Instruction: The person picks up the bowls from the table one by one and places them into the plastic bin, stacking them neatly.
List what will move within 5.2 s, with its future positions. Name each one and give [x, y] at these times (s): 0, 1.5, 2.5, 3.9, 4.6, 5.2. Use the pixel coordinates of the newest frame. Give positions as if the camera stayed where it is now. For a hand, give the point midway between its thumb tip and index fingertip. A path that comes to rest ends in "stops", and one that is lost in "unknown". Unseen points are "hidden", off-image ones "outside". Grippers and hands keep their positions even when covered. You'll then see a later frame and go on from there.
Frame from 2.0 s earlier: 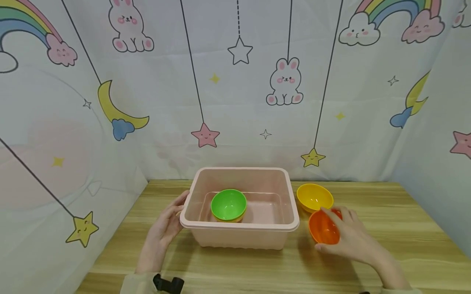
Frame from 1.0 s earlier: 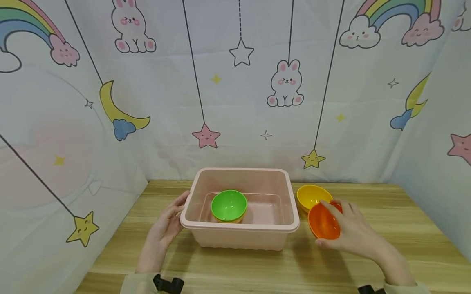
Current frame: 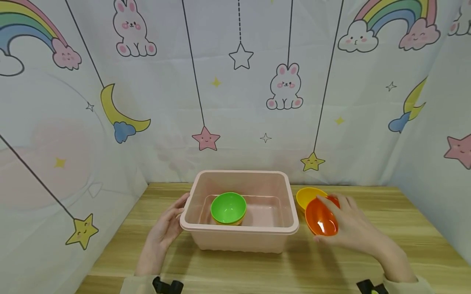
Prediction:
orange plastic bowl: [322, 216] [310, 204] [295, 197] [264, 181] [251, 177] [243, 177]
right hand: [308, 216] [296, 203] [283, 197] [253, 183] [241, 180] [234, 180]

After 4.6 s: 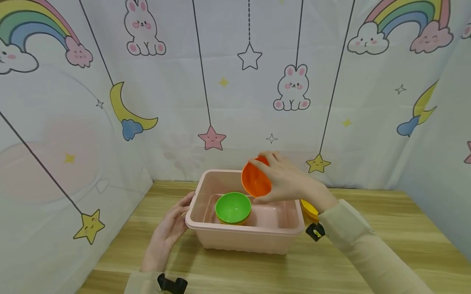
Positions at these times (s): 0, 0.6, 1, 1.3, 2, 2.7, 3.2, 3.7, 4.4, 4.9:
orange plastic bowl: [258, 177] [250, 177] [243, 178] [241, 179] [235, 182] [233, 186] [231, 188] [229, 190] [228, 196] [227, 198]
right hand: [247, 180] [240, 179] [234, 181] [232, 181] [227, 184] [225, 187] [223, 190] [220, 194] [219, 198] [218, 200]

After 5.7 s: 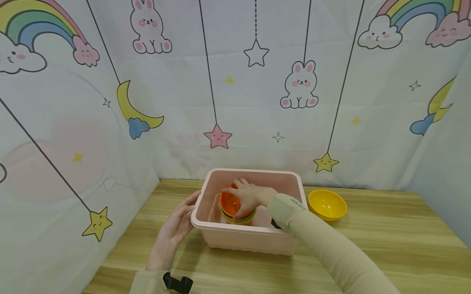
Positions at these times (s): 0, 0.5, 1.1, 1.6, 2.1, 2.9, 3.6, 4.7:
right hand: [223, 204] [223, 204] [223, 205] [223, 206] [223, 206] [226, 203] [231, 201] [242, 201]

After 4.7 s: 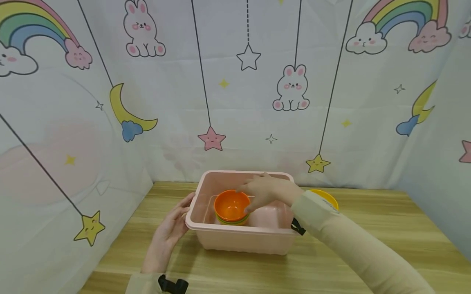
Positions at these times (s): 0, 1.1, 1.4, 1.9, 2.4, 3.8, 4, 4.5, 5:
right hand: [236, 202] [250, 198] [254, 196] [259, 192] [269, 186] [288, 180] [291, 181] [294, 184] [295, 188]

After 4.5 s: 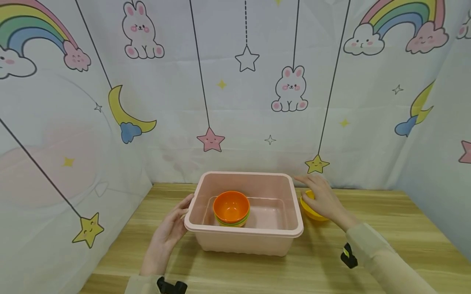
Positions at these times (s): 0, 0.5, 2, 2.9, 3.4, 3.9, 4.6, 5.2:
right hand: [293, 185] [294, 189] [298, 194] [301, 198] stops

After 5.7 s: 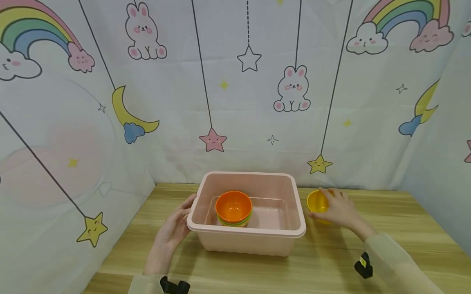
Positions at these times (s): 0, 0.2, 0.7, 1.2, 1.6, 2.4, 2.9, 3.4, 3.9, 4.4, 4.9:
yellow plastic bowl: [321, 205] [321, 204] [322, 202] [320, 199] [318, 196] [313, 191] [309, 188] [305, 186] [301, 184] [295, 182] [288, 182]
right hand: [309, 199] [309, 198] [309, 197] [308, 193] [306, 191] [302, 187] [298, 185] [294, 183] [290, 181] [285, 180] [278, 181]

